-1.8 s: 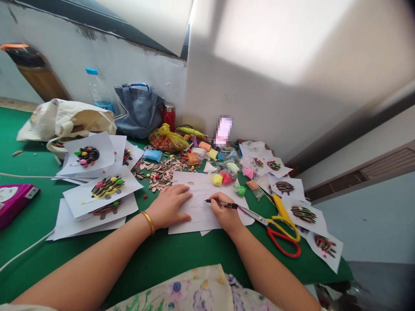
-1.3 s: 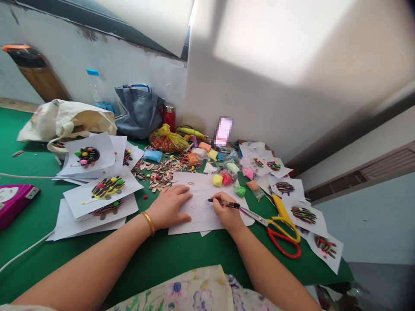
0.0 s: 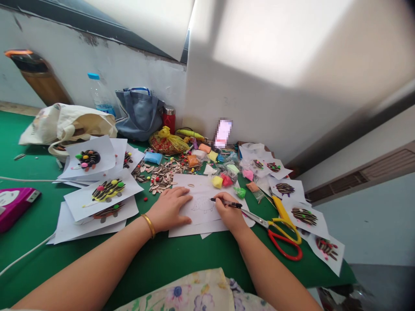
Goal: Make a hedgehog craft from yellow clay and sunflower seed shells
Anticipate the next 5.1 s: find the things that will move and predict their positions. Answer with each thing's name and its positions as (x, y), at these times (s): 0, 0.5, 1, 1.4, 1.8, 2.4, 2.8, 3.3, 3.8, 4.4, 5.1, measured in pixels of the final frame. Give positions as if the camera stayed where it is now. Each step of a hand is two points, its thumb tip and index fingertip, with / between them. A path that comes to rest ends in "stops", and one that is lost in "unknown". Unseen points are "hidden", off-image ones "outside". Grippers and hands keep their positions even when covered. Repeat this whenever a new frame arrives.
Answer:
black pen: (226, 203) (228, 203) (226, 207) (220, 210) (221, 209) (225, 207) (226, 206) (228, 204) (230, 203) (222, 210) (227, 207)
right hand: (218, 200)/(215, 200) (220, 201)/(216, 202) (216, 204)/(213, 205) (211, 207)/(207, 208) (213, 206)/(209, 207) (216, 204)/(212, 206) (218, 204)/(214, 205) (220, 202)/(216, 203) (221, 201)/(218, 203) (214, 207)/(210, 209) (218, 205)/(214, 207)

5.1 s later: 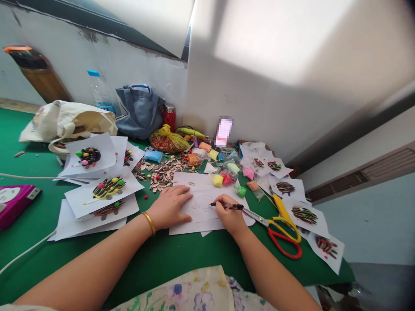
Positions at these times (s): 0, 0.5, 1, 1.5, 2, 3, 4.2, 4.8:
left hand: (190, 220)/(194, 198) (190, 219)/(194, 197) (190, 219)/(193, 197) (190, 219)/(193, 197) (189, 219)/(193, 197) (190, 219)/(193, 197) (196, 204)/(197, 193) (203, 193)/(195, 201)
right hand: (218, 203)/(215, 205) (220, 202)/(216, 203) (222, 201)/(218, 202) (218, 205)/(215, 207) (220, 204)/(216, 205) (227, 197)/(222, 193) (239, 169)/(238, 175) (229, 181)/(231, 178)

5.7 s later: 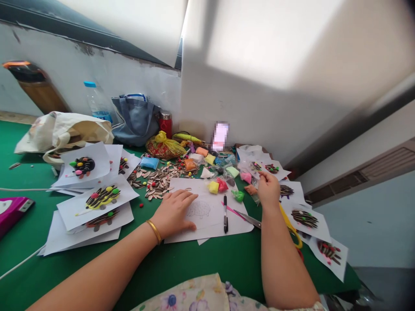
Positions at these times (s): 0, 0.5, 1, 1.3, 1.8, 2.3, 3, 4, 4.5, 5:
yellow clay lump in clear wrap: (213, 187) (213, 187) (213, 187) (213, 187) (213, 187) (213, 187) (212, 186) (200, 200) (199, 197) (199, 195)
left hand: (195, 227)/(198, 196) (194, 226)/(199, 196) (194, 227)/(198, 197) (196, 226)/(199, 197) (197, 214)/(197, 197) (193, 201)/(194, 195) (193, 200)/(194, 196) (187, 200)/(195, 198) (195, 198)/(196, 196) (195, 199)/(197, 193)
right hand: (263, 177)/(258, 172) (244, 178)/(239, 174) (223, 164)/(218, 161) (217, 161)/(207, 154) (218, 156)/(213, 151) (208, 169)/(209, 161) (211, 189)/(212, 182) (198, 205)/(198, 195) (201, 204)/(201, 187) (200, 204)/(201, 189)

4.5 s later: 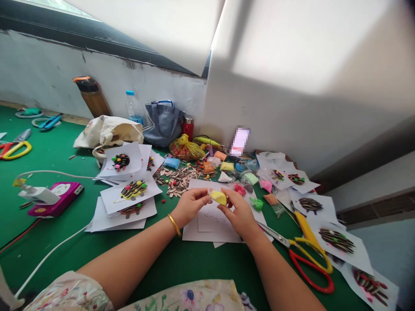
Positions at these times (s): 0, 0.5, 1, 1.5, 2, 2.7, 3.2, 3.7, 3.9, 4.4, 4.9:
right hand: (219, 205)/(220, 189) (219, 205)/(220, 191) (218, 202)/(214, 195) (223, 199)/(222, 193) (223, 201)/(222, 197) (222, 198)/(224, 202) (228, 197)/(230, 190) (230, 195)/(228, 190) (229, 197)/(224, 195) (230, 195)/(226, 192) (226, 197)/(221, 195)

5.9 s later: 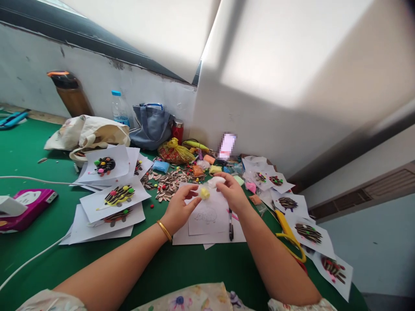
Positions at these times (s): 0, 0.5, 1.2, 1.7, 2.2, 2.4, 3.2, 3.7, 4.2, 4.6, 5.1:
white clay in clear bag: (216, 181) (212, 203) (209, 208) (211, 206) (211, 205) (211, 205) (212, 203) (219, 193) (222, 192) stops
small white clay ball: hidden hidden hidden hidden hidden hidden hidden (201, 194) (201, 198) (205, 205) (200, 203)
left hand: (200, 198)/(199, 188) (203, 202)/(199, 195) (208, 209)/(207, 205) (205, 208)/(206, 204) (204, 207)/(205, 205) (205, 208)/(206, 204) (203, 202)/(203, 200) (200, 193)/(199, 187) (205, 197)/(202, 200) (207, 201)/(207, 195) (181, 182)/(205, 188)
right hand: (217, 184)/(215, 174) (212, 209)/(209, 197) (211, 211)/(206, 206) (212, 210)/(210, 206) (212, 209)/(212, 204) (212, 210)/(211, 205) (212, 208)/(212, 203) (221, 199)/(221, 191) (217, 201)/(214, 192) (206, 208)/(202, 201) (183, 244)/(186, 203)

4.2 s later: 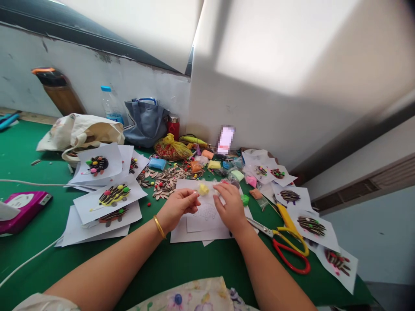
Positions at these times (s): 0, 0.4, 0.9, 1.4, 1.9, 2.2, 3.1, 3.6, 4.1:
small white clay ball: (197, 195) (201, 202) (197, 200) (192, 198) (195, 204) (204, 202) stops
left hand: (201, 194)/(198, 197) (204, 198)/(204, 192) (175, 180)/(201, 184) (174, 181)/(202, 184) (177, 180)/(202, 184) (205, 200)/(207, 199) (206, 204)/(204, 199) (206, 204)/(204, 198) (207, 207)/(203, 207)
right hand: (215, 197)/(211, 188) (203, 205)/(199, 198) (179, 242)/(181, 201) (183, 235)/(188, 196) (200, 208)/(193, 197) (207, 205)/(211, 185) (207, 202)/(203, 202) stops

